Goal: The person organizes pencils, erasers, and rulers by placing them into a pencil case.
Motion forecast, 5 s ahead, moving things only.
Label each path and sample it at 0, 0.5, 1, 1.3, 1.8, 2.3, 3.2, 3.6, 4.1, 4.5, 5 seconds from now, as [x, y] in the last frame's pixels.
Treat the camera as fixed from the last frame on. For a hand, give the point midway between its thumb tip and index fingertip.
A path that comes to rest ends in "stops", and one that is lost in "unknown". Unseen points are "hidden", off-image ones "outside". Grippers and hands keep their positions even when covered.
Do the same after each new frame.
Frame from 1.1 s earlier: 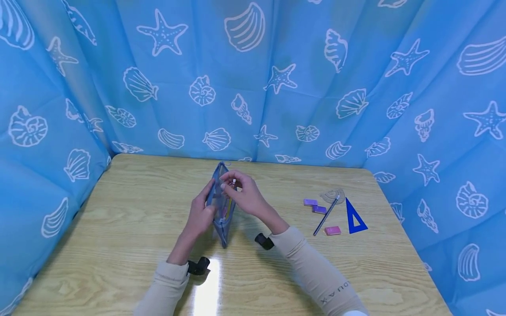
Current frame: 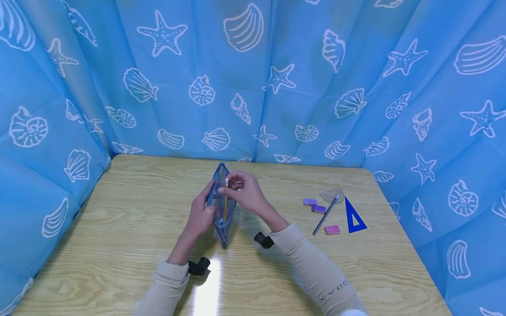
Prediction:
yellow pencil: [226, 199] [225, 198] [223, 207] [222, 211] [222, 213] hidden hidden hidden hidden [218, 202] hidden
right hand: [229, 185] [227, 179] [228, 176] [236, 175] [258, 187] [281, 194] [301, 193] [307, 194] [307, 201] stops

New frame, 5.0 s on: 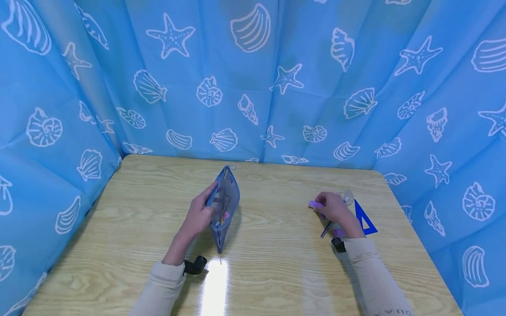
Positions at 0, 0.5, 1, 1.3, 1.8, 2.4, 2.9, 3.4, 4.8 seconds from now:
light purple eraser: [315, 205] [312, 200] [308, 198] [304, 199] [299, 199] [290, 203] [282, 204] [268, 202] [242, 188]
right hand: [316, 205] [312, 200] [310, 197] [306, 198] [300, 199] [292, 203] [284, 204] [271, 202] [246, 189]

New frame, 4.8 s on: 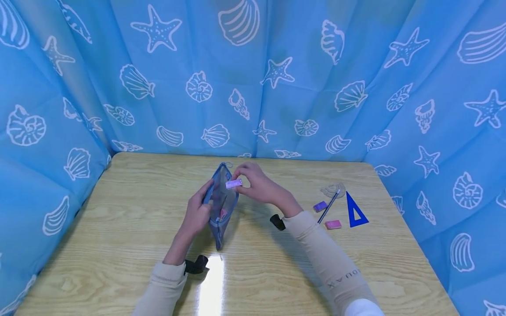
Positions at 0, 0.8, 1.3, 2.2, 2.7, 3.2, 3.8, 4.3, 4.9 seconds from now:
light purple eraser: [234, 183] [227, 186] [224, 199] stops
right hand: [238, 185] [234, 186] [230, 184] [248, 188] [269, 196] [302, 200] [321, 202] [324, 203] [319, 206]

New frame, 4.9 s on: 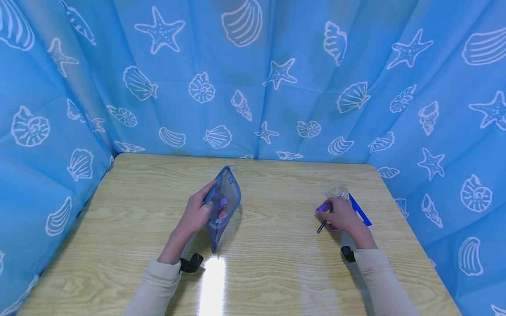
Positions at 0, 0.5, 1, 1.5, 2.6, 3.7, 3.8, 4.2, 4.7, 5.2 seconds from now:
dark purple eraser: [323, 208] [319, 208] [311, 205] [297, 208] [260, 203] [235, 189] [234, 189] [230, 190] [221, 208] [219, 208]
right hand: [321, 208] [318, 207] [311, 204] [298, 208] [261, 203] [237, 189] [237, 190] [233, 192] [230, 194] [245, 192]

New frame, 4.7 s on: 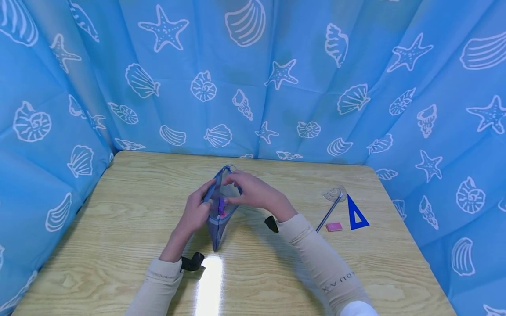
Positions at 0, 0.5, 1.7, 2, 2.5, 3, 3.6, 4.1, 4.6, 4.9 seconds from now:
dark blue pencil: [329, 212] [329, 212] [329, 212] [329, 212] [329, 212] [328, 216] [328, 216] [330, 209] [336, 203] [334, 192]
right hand: [230, 193] [246, 191] [305, 203] [314, 203] [324, 203] [333, 208] [335, 210] [337, 210] [336, 207] [330, 200]

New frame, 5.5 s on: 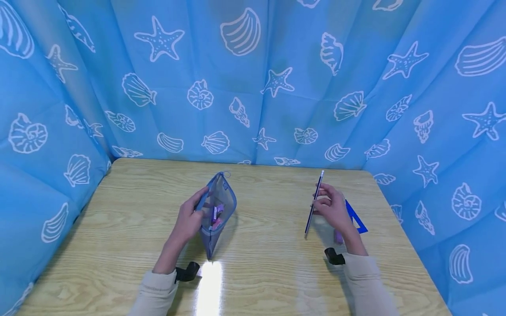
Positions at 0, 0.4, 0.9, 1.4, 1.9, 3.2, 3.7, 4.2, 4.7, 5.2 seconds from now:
dark blue pencil: [314, 204] [300, 199] [278, 191] [256, 177] [233, 180] [206, 207] [206, 206] [207, 208] stops
right hand: [316, 191] [301, 189] [280, 182] [258, 171] [236, 175] [216, 194] [215, 188] [218, 190] [257, 196] [294, 210]

